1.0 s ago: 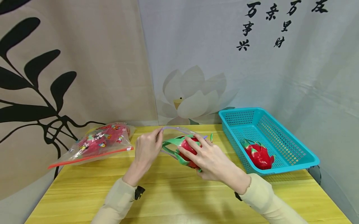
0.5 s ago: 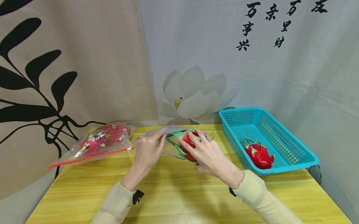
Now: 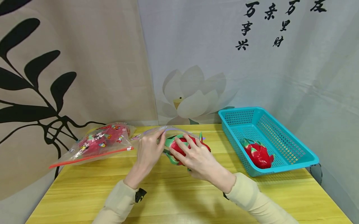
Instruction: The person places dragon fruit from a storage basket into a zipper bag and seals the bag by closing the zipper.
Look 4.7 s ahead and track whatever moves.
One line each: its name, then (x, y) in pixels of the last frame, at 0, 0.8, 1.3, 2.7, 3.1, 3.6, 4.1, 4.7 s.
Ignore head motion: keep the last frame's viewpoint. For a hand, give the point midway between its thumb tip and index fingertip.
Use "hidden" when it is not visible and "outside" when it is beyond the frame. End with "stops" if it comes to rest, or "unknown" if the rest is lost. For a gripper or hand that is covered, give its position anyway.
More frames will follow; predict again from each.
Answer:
red and green dragon fruit: (182, 150) (181, 145) (178, 146) (176, 148) (175, 154) (178, 158) (175, 158) (174, 158)
clear printed bag with purple zipper: (165, 137) (163, 139) (162, 137) (161, 139) (161, 144) (162, 146) stops
left hand: (162, 131) (161, 133) (161, 133) (162, 136) (164, 139) (163, 140) stops
right hand: (176, 156) (176, 148) (173, 150) (171, 152) (169, 156) (174, 164) (169, 164) (165, 167)

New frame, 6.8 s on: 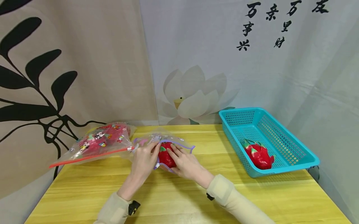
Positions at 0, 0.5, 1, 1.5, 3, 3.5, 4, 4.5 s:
red and green dragon fruit: (167, 155) (165, 154) (165, 151) (165, 150) (164, 147) (165, 143) (165, 140) (165, 140)
left hand: (157, 144) (156, 145) (155, 144) (155, 145) (155, 142) (156, 136) (157, 132) (157, 131)
right hand: (166, 158) (164, 154) (166, 151) (166, 157) (163, 151) (161, 150) (160, 147) (163, 149)

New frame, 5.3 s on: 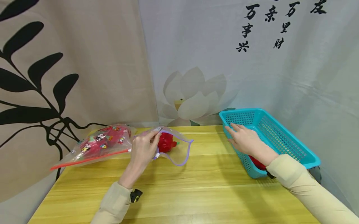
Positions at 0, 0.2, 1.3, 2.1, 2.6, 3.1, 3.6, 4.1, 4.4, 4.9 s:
red and green dragon fruit: (258, 162) (258, 162) (254, 149) (227, 138) (204, 154) (195, 159) (187, 156) (178, 158) (175, 155) (172, 152)
clear printed bag with purple zipper: (167, 144) (167, 144) (166, 144) (166, 144) (165, 144) (163, 143) (162, 140) (163, 136) stops
right hand: (222, 135) (241, 145) (247, 148) (223, 142) (202, 159) (193, 165) (184, 162) (174, 165) (171, 161) (167, 157)

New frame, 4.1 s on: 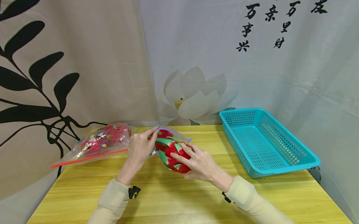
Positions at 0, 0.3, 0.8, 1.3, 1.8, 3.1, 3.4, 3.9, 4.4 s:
red and green dragon fruit: (177, 156) (174, 154) (171, 149) (167, 148) (168, 143) (164, 145) (162, 145) stops
right hand: (173, 164) (171, 160) (167, 156) (162, 153) (163, 146) (159, 150) (157, 150) (155, 150) (154, 154)

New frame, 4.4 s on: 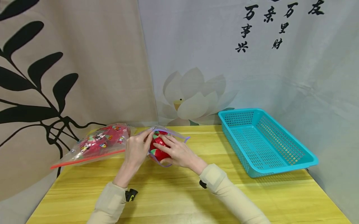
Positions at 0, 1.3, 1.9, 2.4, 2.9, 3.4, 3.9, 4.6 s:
red and green dragon fruit: (160, 147) (160, 146) (159, 147) (159, 146) (157, 146) (155, 144) (154, 142) (159, 142)
left hand: (150, 132) (150, 129) (150, 130) (146, 135) (139, 140) (141, 139) stops
right hand: (154, 154) (161, 151) (157, 153) (156, 150) (157, 149) (151, 147) (153, 145) (181, 139)

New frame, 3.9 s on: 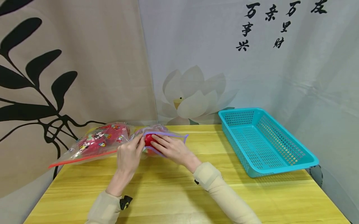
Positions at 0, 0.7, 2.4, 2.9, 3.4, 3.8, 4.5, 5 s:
clear printed bag with purple zipper: (154, 139) (157, 141) (164, 142) (166, 138) (167, 142) stops
left hand: (140, 136) (140, 136) (138, 155) (135, 148) (138, 153) (139, 157) stops
right hand: (152, 144) (180, 138) (192, 126) (200, 123) (200, 134) (197, 143) (143, 157) (142, 156)

